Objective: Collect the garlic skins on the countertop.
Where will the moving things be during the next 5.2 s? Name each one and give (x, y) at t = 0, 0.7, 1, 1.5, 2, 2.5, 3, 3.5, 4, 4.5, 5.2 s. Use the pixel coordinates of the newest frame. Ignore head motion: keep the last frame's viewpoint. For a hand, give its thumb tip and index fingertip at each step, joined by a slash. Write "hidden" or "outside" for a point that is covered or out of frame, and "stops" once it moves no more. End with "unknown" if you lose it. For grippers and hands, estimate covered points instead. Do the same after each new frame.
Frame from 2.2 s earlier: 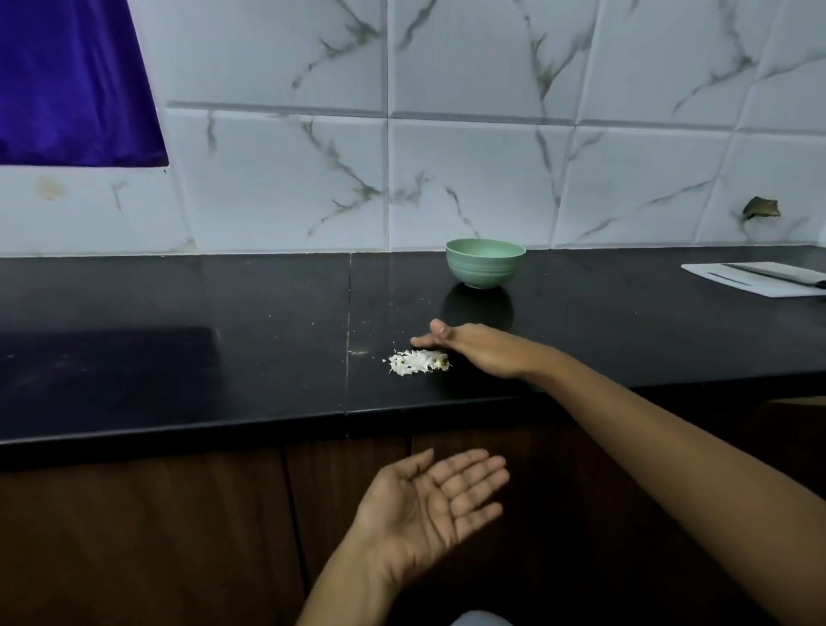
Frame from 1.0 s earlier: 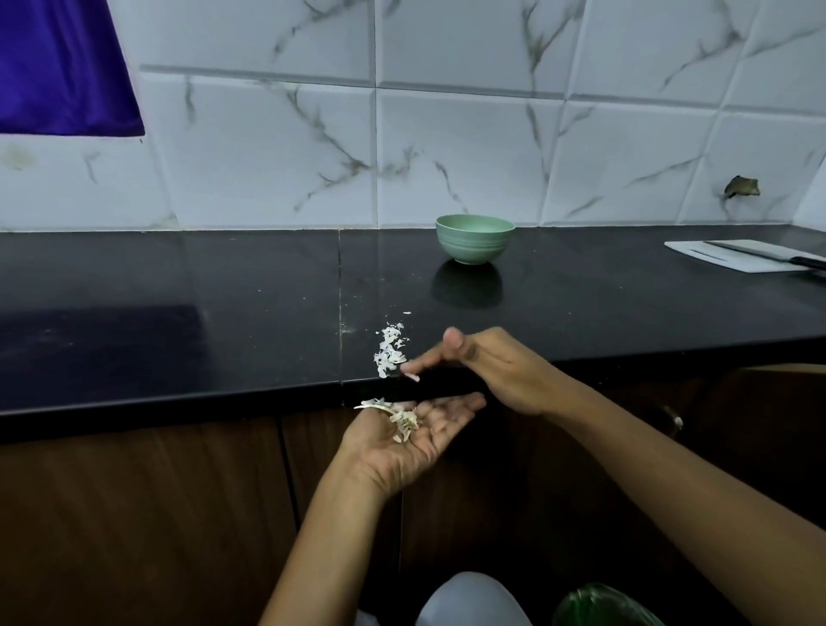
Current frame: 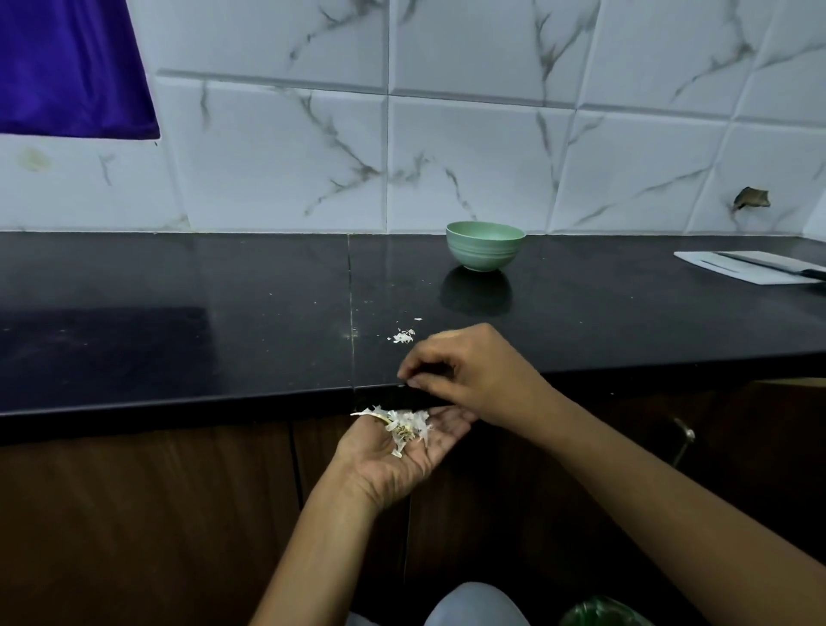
pile of white garlic skins: (403, 427) (406, 426) (408, 427) (401, 431) (390, 433) (418, 430) (406, 434) (390, 433) (362, 436) (356, 440) (345, 444)
left hand: (415, 408)/(470, 419) (417, 406)/(474, 423) (420, 406)/(472, 414) (409, 418)/(463, 429) (400, 416)/(453, 424) (424, 412)/(475, 420) (412, 414)/(466, 427) (399, 416)/(452, 424) (373, 417)/(427, 426) (364, 421)/(420, 429) (358, 419)/(409, 420)
right hand: (407, 389)/(399, 376) (432, 347)/(391, 349) (437, 377)/(395, 374) (421, 330)/(399, 328) (425, 359)/(382, 359) (445, 353)/(413, 340) (399, 376)/(417, 366) (376, 344)/(371, 319) (388, 338)/(386, 315) (368, 326)/(366, 306) (368, 396)/(330, 387)

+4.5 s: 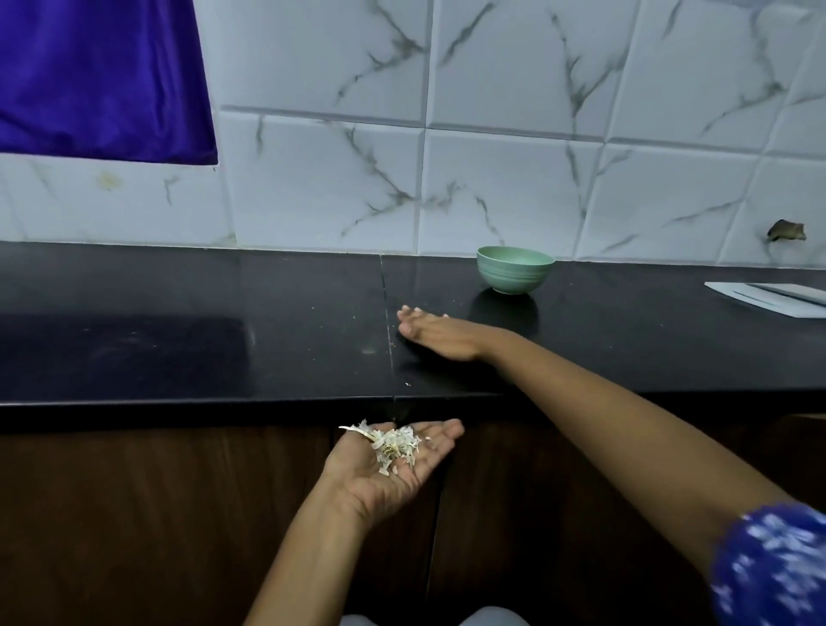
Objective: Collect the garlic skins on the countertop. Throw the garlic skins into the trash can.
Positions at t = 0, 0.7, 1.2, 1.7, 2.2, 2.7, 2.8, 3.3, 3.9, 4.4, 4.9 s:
pile of white garlic skins: (394, 447) (385, 449) (372, 448) (408, 447) (405, 443) (409, 448) (411, 448) (409, 445) (436, 465) (617, 559) outside
left hand: (402, 429)/(455, 439) (398, 426)/(447, 429) (381, 428)/(432, 434) (420, 429)/(468, 431) (414, 425)/(468, 435) (418, 431)/(468, 437) (420, 430)/(471, 437) (418, 429)/(468, 439) (443, 436)/(487, 435) (628, 535)/(659, 528) outside
right hand: (406, 340)/(403, 322) (415, 402)/(374, 393) (332, 373)/(316, 350) (434, 398)/(394, 374) (406, 311)/(411, 297) (478, 327)/(470, 313) (457, 356)/(458, 329) (407, 344)/(402, 324) (437, 436)/(431, 427) (683, 526)/(658, 508) outside

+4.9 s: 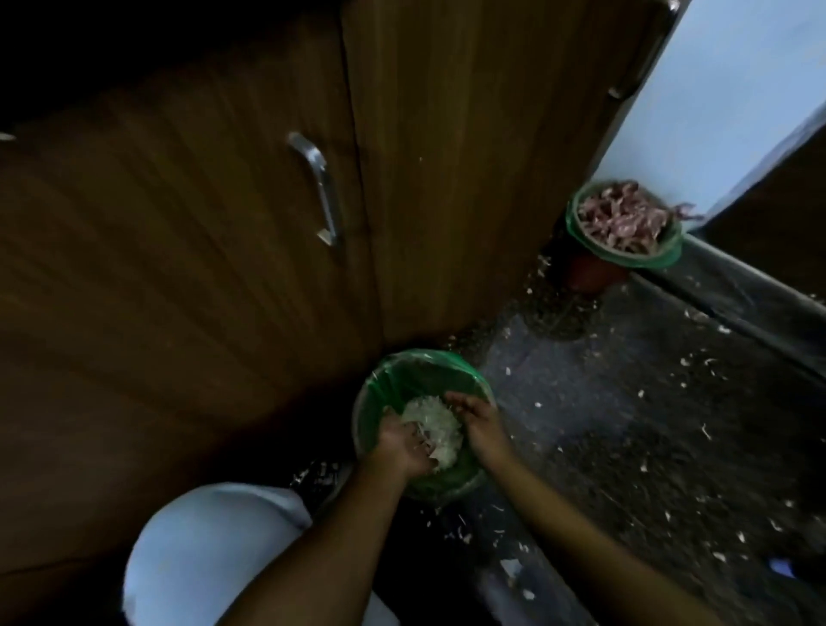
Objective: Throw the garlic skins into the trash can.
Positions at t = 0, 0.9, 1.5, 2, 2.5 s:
left hand: (392, 402)/(430, 421) (438, 390)/(430, 387) unknown
right hand: (458, 414)/(441, 396) (442, 380)/(415, 392) unknown

